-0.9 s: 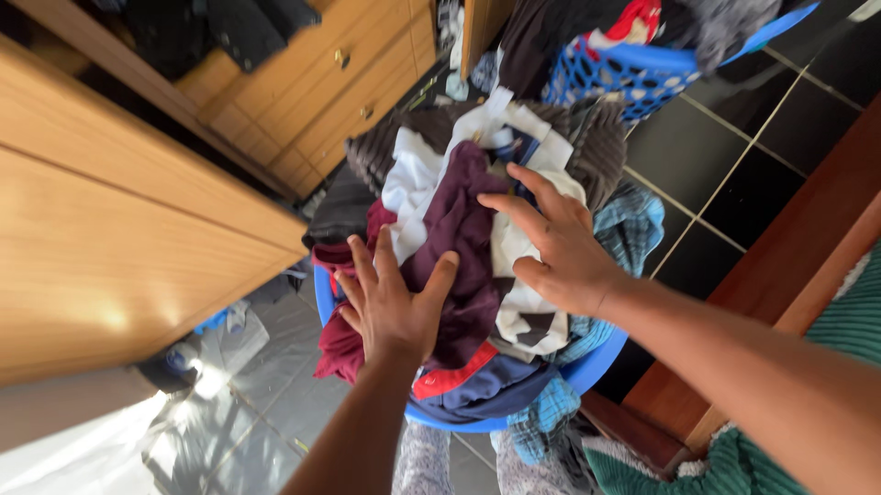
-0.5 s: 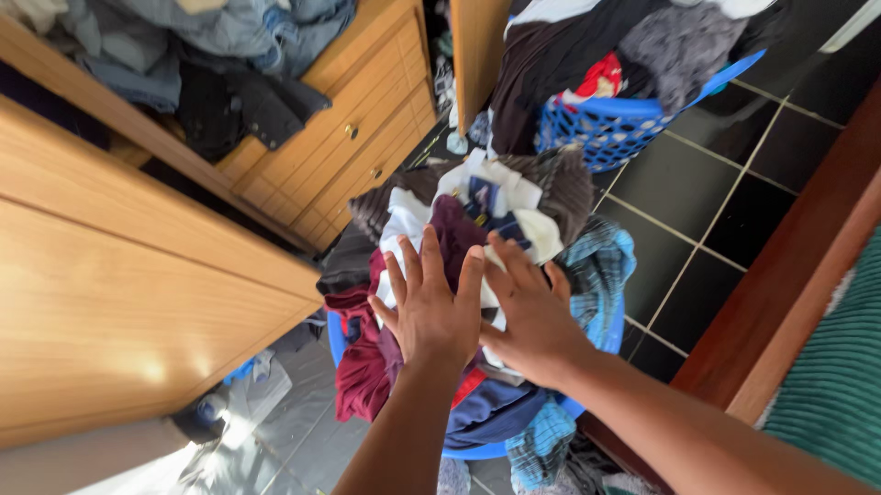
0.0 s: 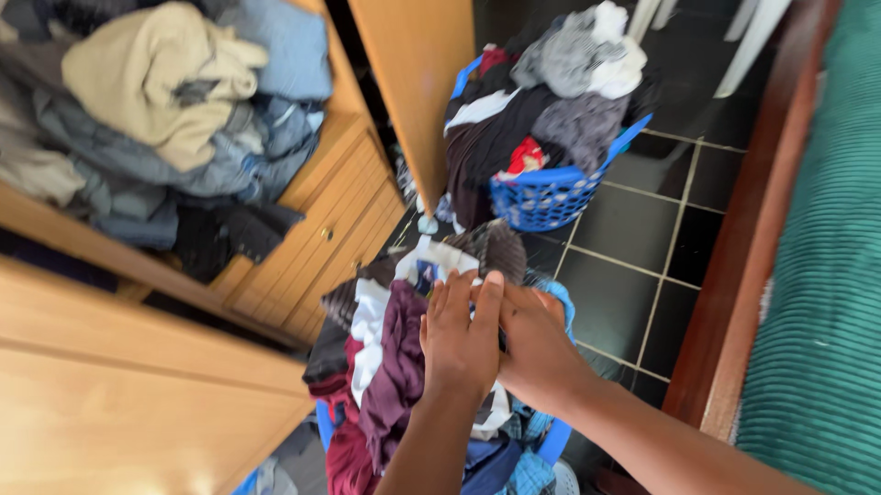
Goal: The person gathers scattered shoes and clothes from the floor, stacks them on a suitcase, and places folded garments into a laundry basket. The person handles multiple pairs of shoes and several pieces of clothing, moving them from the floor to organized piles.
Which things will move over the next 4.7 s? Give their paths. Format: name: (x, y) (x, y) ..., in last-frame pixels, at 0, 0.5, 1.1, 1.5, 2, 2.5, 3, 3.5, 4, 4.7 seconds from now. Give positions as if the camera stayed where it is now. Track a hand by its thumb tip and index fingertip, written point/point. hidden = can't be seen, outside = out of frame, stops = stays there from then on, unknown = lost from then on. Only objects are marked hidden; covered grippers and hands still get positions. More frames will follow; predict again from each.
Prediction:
left hand: (495, 283)/(474, 271) (565, 253)/(538, 235) (769, 144)/(724, 133) (793, 39)/(758, 22) outside outside outside outside outside/(546, 1) (574, 17)/(559, 37)
right hand: (472, 346)/(464, 295) (517, 314)/(519, 262) (708, 205)/(719, 151) (731, 120)/(734, 62) (661, 34)/outside outside outside outside outside (561, 4)/(554, 23)

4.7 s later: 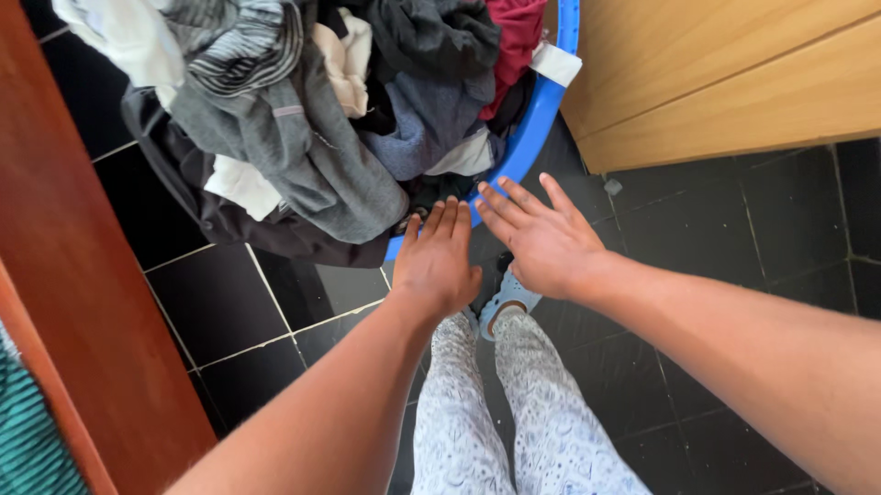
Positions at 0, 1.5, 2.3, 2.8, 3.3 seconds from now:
blue laundry basket heaped with grey and black clothes: (344, 83) (355, 92) (364, 92) (356, 91) (357, 95)
left hand: (474, 269)/(459, 201) (504, 261)/(464, 197) (523, 269)/(466, 199) (513, 276)/(464, 200) (515, 276)/(462, 197)
right hand: (515, 269)/(480, 201) (508, 283)/(473, 194) (537, 282)/(479, 198) (516, 299)/(476, 201) (521, 286)/(475, 197)

